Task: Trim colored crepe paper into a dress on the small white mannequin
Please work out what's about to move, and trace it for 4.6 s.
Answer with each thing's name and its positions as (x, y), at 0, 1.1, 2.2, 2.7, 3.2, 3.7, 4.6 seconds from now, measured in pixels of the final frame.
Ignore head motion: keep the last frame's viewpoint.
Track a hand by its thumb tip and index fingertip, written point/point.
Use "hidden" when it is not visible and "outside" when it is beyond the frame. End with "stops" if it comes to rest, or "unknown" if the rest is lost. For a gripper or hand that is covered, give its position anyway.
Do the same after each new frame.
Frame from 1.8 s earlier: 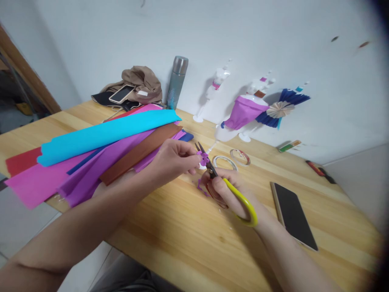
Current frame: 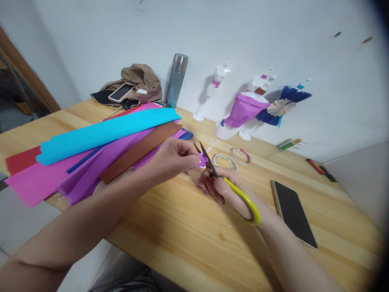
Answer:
scissors with red and yellow handles: (220, 182) (219, 181) (239, 167) stops
small purple paper flower: (202, 161) (201, 160) (222, 141) (222, 145) (219, 146) (218, 147) (219, 144)
left hand: (199, 162)/(193, 168) (200, 161)/(196, 167) (223, 140)/(219, 143) (219, 144)/(218, 147) stops
right hand: (213, 178)/(209, 190) (213, 178)/(207, 191) (231, 154)/(218, 170) (228, 158)/(215, 173) (224, 156)/(227, 176) (228, 157)/(222, 176) (230, 156)/(221, 176)

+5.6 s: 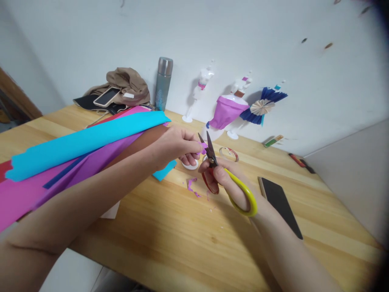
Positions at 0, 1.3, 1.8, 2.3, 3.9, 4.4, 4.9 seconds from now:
scissors with red and yellow handles: (219, 173) (231, 168) (221, 173) (216, 170) hidden (209, 177) (176, 221)
small purple paper flower: (204, 148) (202, 165) (197, 175) (192, 172) (188, 178) (187, 176) (186, 165)
left hand: (202, 149)/(200, 153) (198, 167)/(198, 171) (196, 176)/(195, 180) (193, 176)/(189, 181) (190, 168)/(187, 180) (188, 175)/(183, 180) (190, 164)/(183, 171)
right hand: (209, 162)/(209, 181) (203, 167)/(205, 159) (200, 173)/(199, 164) (193, 172)/(196, 162) unknown

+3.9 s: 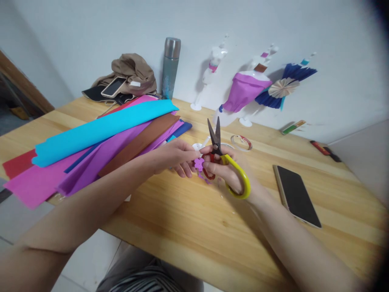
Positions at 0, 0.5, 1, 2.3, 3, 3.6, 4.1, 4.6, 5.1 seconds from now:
scissors with red and yellow handles: hidden (222, 162) (187, 205) (186, 202) stops
small purple paper flower: (199, 164) (198, 162) (197, 150) (200, 162) (199, 163) (198, 161) (193, 154) (199, 160) (205, 156)
left hand: (201, 154)/(198, 166) (198, 162)/(194, 166) (202, 150)/(194, 156) (202, 156)/(200, 164) (201, 167)/(202, 171) (203, 167)/(201, 169) (194, 152)/(193, 159) (199, 156)/(200, 164) (200, 157)/(201, 163)

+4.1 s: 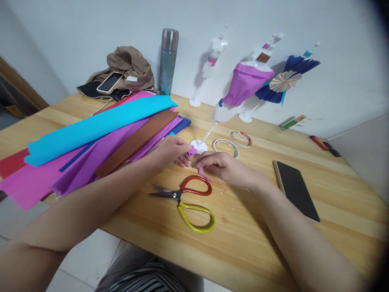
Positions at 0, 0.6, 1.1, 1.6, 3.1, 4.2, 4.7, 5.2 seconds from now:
small purple paper flower: (192, 151) (198, 157) (204, 152) (203, 152) (201, 153) (197, 162) stops
small turquoise crepe paper piece: (169, 140) (169, 140) (169, 140) (169, 140) (169, 140) (171, 148) (174, 139) (193, 139)
curled purple paper scrap: (202, 174) hidden hidden hidden hidden hidden (220, 169) (220, 166)
left hand: (193, 149)/(192, 155) (198, 152)/(198, 160) (198, 154)/(200, 160) (202, 155)/(201, 160) (199, 149)/(200, 157) (168, 146)/(165, 141) (173, 136)/(170, 136) (189, 137)/(181, 138)
right hand: (204, 167)/(201, 175) (196, 155)/(201, 158) (201, 147)/(208, 155) unknown

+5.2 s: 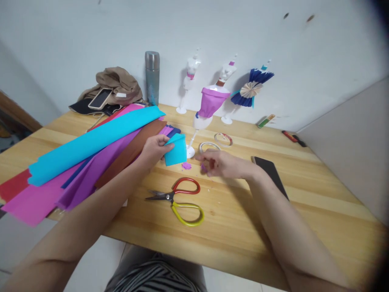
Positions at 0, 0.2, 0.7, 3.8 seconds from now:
small turquoise crepe paper piece: (176, 150) (174, 150) (182, 159) (189, 164)
curled purple paper scrap: (205, 168) (206, 168) (211, 183) (211, 183)
left hand: (177, 145)/(170, 146) (175, 145)/(169, 146) (185, 154)/(178, 153) (188, 160)/(180, 167)
right hand: (206, 173)/(199, 165) (208, 175)/(203, 173) (193, 160)/(197, 164) (194, 153)/(194, 153)

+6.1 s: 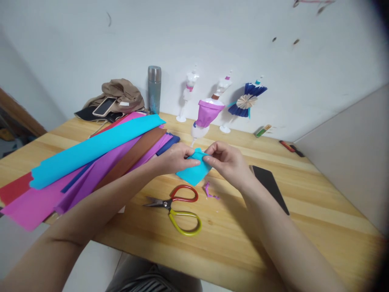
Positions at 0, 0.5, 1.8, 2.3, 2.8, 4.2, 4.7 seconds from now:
right hand: (199, 157)/(207, 158) (201, 156)/(205, 152) (196, 163)/(196, 152) (195, 160)/(202, 162) unknown

